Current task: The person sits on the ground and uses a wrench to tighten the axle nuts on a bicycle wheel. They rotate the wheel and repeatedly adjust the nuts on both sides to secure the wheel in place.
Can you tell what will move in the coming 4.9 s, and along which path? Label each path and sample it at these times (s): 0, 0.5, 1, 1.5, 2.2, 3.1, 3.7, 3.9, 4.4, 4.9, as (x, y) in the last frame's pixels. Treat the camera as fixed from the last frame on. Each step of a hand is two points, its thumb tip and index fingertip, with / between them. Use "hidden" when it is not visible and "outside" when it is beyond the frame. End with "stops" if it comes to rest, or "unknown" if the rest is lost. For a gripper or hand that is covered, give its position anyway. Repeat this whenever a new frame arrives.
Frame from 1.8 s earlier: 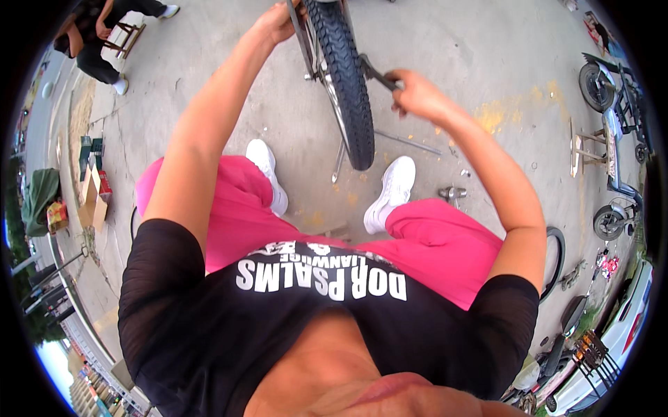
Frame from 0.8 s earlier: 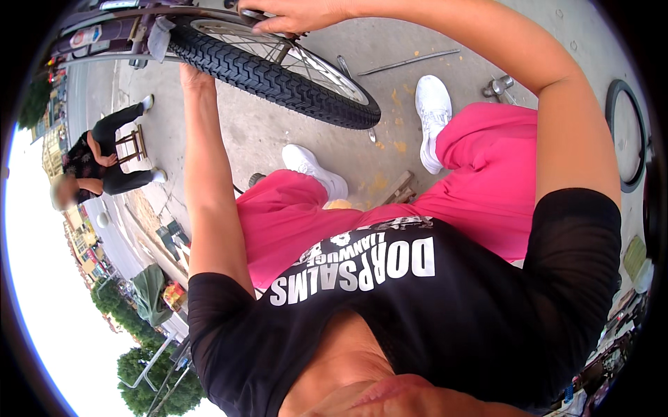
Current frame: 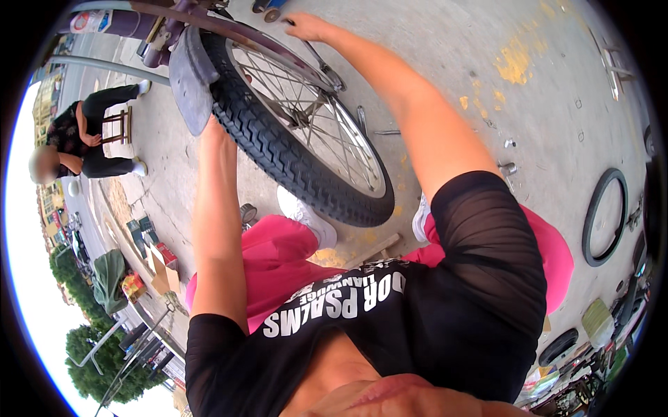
metal wrench: (311, 49) (347, 87) (376, 111) (399, 119) (438, 131) (334, 157) (324, 132) (353, 144) (273, 90) hidden
spoked bicycle wheel with black tire: (297, 117) (296, 125) (311, 124) (333, 112) (335, 101) (325, 96) (323, 95) (328, 94) (311, 103) (316, 98)
left hand: (221, 67)/(226, 69) (219, 74)/(225, 71) (217, 50)/(230, 40) (220, 54)/(235, 41) (233, 38)/(243, 49) (235, 26)/(250, 34) (233, 25)/(250, 32) (234, 24)/(251, 34) (234, 32)/(245, 44) (233, 33)/(242, 48)
right hand: (285, 29)/(281, 20) (345, 76)/(354, 97) (379, 112)/(390, 136) (381, 102)/(402, 136) (398, 105)/(417, 128) (329, 162)/(349, 164) (324, 141)/(346, 141) (356, 156)/(370, 156) (280, 98)/(278, 103) (250, 91)/(241, 97)

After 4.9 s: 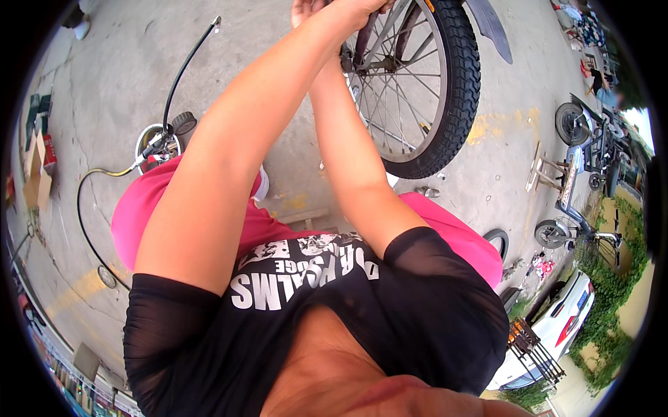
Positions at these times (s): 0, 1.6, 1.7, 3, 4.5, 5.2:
metal wrench: hidden (389, 60) (386, 55) (333, 79) (392, 93) (383, 90)
right hand: (335, 11)/(322, 6) (381, 58)/(389, 63) (381, 53)/(388, 57) (319, 79)/(322, 84) (386, 95)/(390, 101) (384, 94)/(385, 104)

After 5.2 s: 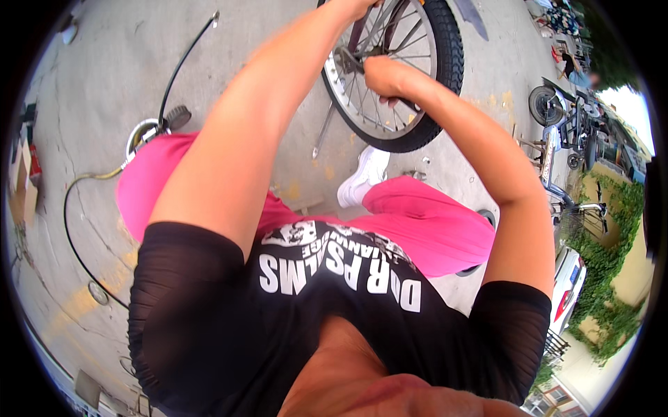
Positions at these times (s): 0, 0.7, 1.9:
metal wrench: (374, 75) (317, 86) (323, 93)
spoked bicycle wheel with black tire: (388, 56) (384, 53) (370, 59)
right hand: (375, 78)/(376, 88) (311, 89)/(312, 98) (320, 103)/(321, 106)

